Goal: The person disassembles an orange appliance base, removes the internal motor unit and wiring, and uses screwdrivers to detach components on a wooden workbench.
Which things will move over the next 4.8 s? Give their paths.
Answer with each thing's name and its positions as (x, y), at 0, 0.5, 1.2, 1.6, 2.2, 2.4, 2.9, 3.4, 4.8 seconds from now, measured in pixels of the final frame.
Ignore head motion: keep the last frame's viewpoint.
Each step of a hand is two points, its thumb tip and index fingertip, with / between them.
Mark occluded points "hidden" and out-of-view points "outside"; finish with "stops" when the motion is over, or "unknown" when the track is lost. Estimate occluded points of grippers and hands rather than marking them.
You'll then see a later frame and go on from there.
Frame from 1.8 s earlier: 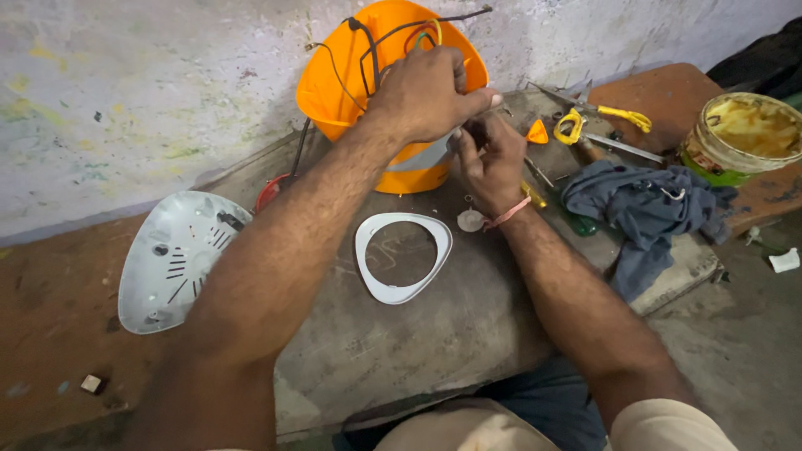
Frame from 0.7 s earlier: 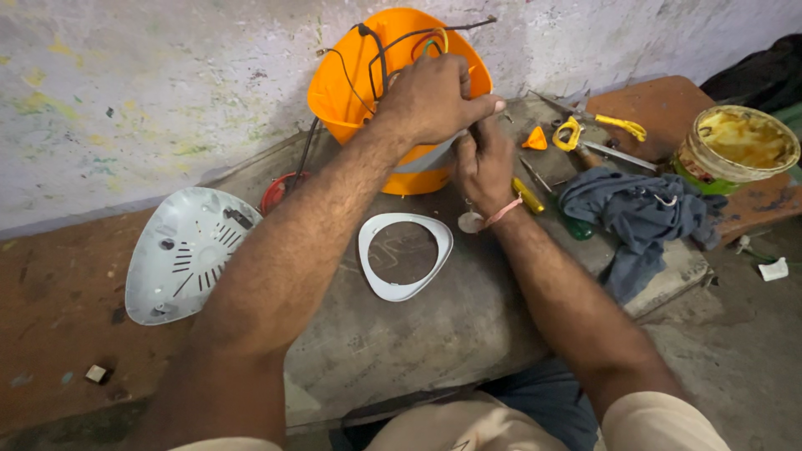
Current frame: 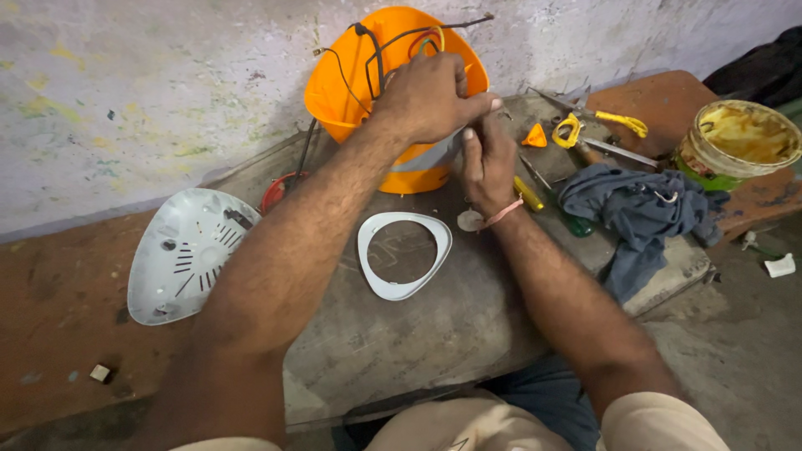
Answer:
dark blue-grey cloth: (639, 212) (639, 212) (639, 212) (639, 214) (650, 172) (654, 154) (622, 183) (622, 183) (591, 171)
left hand: (496, 106)/(453, 96) (496, 106)/(453, 96) (494, 106)/(451, 100) (498, 107)/(452, 102) (500, 106)/(454, 100) (500, 107)/(453, 100) (500, 97)/(452, 98) (492, 88)/(449, 96) (489, 81)/(455, 95)
right hand: (472, 134)/(468, 113) (465, 133)/(470, 112) (482, 141)/(493, 132) (622, 216)/(628, 177) unknown

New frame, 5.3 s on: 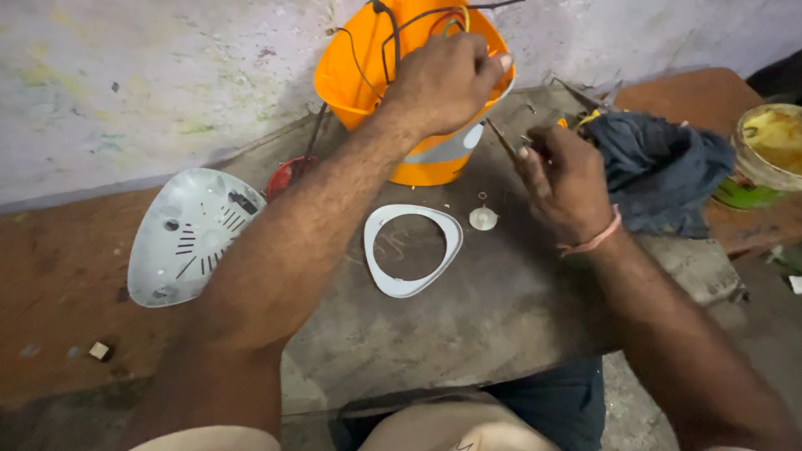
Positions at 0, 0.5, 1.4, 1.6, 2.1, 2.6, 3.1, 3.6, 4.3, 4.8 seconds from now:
green-handled screwdriver: (583, 201) (583, 201) (583, 201) (583, 201) (586, 199) (589, 198) (591, 197) (606, 140) (587, 146) (563, 193)
left hand: (508, 59)/(477, 75) (501, 60)/(480, 71) (491, 64)/(477, 67) (492, 63)/(477, 66) (502, 57)/(482, 57) (486, 117)/(459, 110) (457, 136)/(427, 119) stops
right hand: (526, 151)/(533, 138) (479, 127)/(483, 114) (481, 134)/(489, 127) (479, 128)/(486, 123) (524, 132)/(534, 127) (558, 172)/(563, 161) (532, 172)/(516, 152) (514, 152)/(500, 137) (498, 163)/(489, 147) (486, 166)/(474, 153)

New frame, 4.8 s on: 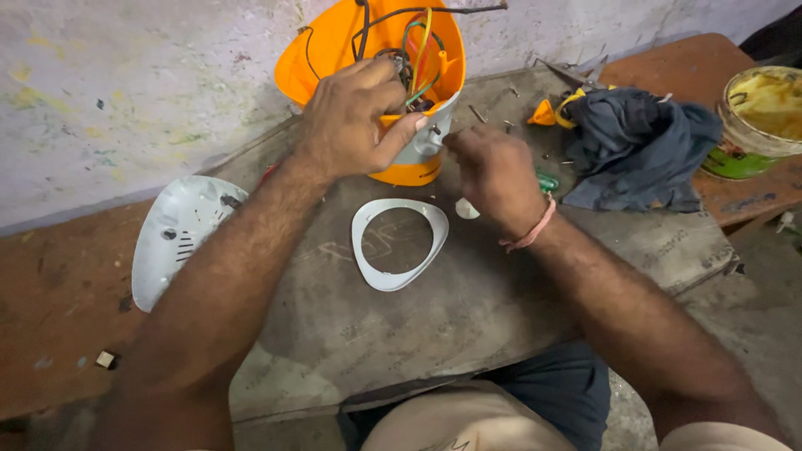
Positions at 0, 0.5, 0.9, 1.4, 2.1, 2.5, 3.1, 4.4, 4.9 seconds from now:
orange appliance housing with motor and wires: (376, 85) (378, 83) (375, 81) (375, 82) (375, 84) (375, 85) (387, 81) (411, 115) (416, 116)
green-handled screwdriver: (539, 179) (538, 174) (539, 188) (553, 177) (561, 160) (610, 145) hidden (550, 180) (550, 180)
left hand: (421, 125)/(387, 116) (422, 124)/(391, 115) (422, 121)/(384, 116) (422, 122)/(388, 112) (422, 122)/(388, 114) (327, 13)/(320, 15) (331, 43)/(324, 48) (353, 148)/(333, 118) (351, 155)/(329, 120)
right hand: (460, 156)/(447, 144) (457, 153)/(446, 143) (450, 156)/(445, 144) (474, 140)/(468, 130) (478, 135)/(474, 126) (511, 126)/(524, 117) (458, 78)/(448, 89) (483, 125)/(482, 89) (437, 280)/(419, 267)

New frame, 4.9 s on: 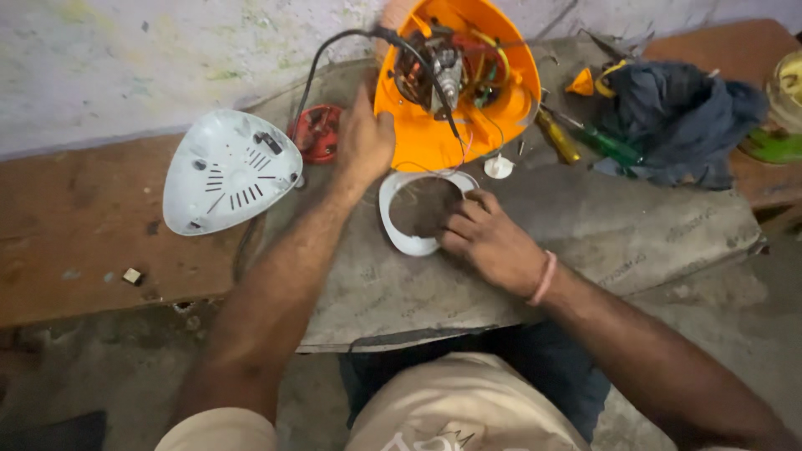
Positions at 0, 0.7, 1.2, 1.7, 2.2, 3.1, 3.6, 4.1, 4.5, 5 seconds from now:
orange appliance housing with motor and wires: (456, 80) (444, 91) (456, 83) (449, 75) stops
white triangular plastic ring: (426, 210) (631, 190) (715, 58) (590, 56) (587, 65) stops
yellow-handled screwdriver: (553, 132) (553, 132) (553, 132) (553, 132) (553, 132) (553, 132) (553, 132) (553, 132) (559, 126) (567, 119)
left hand: (384, 114)/(365, 74) (381, 132)/(361, 93) (391, 128)/(375, 88) (405, 140)/(392, 115) (501, 171)/(488, 131) (374, 156)/(390, 159) (433, 211)/(451, 196) (438, 170)/(443, 160) (471, 151)/(474, 146) (451, 153)/(453, 135)
right hand: (460, 250)/(443, 236) (675, 221)/(663, 224) (712, 147)/(713, 133) (559, 99)/(568, 88) (558, 100)/(572, 99) (550, 115)/(563, 116) (549, 116)/(562, 118) (547, 117)/(560, 119) (547, 115)/(559, 111) (573, 124)/(581, 118)

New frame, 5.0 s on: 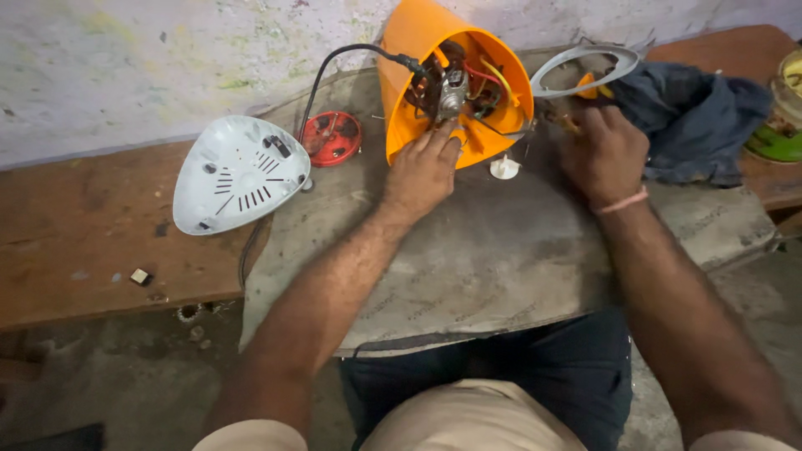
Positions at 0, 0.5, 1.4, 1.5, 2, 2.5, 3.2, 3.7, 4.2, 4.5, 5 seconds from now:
yellow-handled screwdriver: (566, 123) (589, 166) (586, 181) (587, 178) (492, 143) (486, 128) (485, 132) (484, 132) (484, 135) (483, 135) (476, 133)
left hand: (453, 160)/(456, 142) (474, 172)/(473, 161) (454, 169)/(450, 162) (450, 167)/(445, 162) (444, 169)/(442, 159) (451, 163)/(446, 159) stops
right hand: (571, 129)/(578, 124) (655, 200)/(665, 201) (663, 200)/(656, 206) (656, 198)/(659, 202) (532, 184)/(547, 190) (524, 181)/(542, 185) (521, 179)/(538, 186) (522, 178)/(540, 184) (522, 176)/(539, 182) (521, 176)/(544, 179) (513, 176)/(528, 172)

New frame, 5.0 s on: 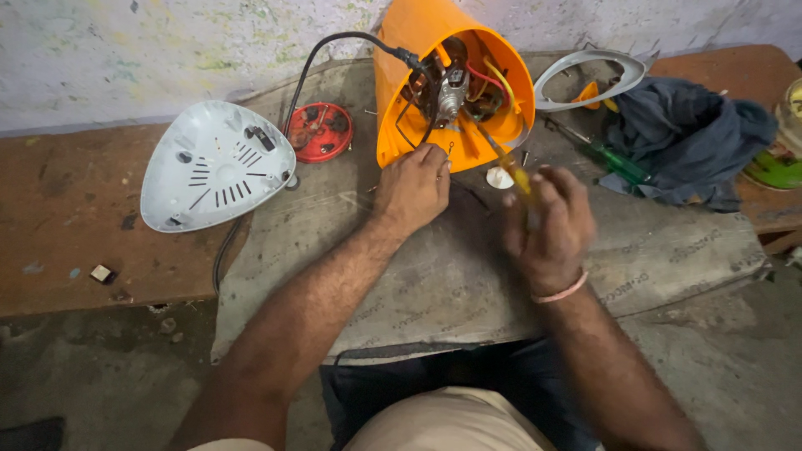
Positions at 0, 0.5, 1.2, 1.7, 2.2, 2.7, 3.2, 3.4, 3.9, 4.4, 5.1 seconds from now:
yellow-handled screwdriver: (509, 164) (504, 160) (499, 159) (497, 167) (499, 162) (512, 158) (514, 164) (509, 159) (508, 160) (653, 165) (602, 185)
right hand: (516, 187)/(534, 185) (512, 186)/(519, 182) (508, 190)/(519, 174) (502, 213)/(507, 196) (511, 204)/(531, 181) (525, 195)/(539, 165) (519, 196)/(541, 164) (525, 193)/(531, 171) (529, 194)/(526, 176) (644, 205)/(669, 212) (530, 177)/(535, 170)

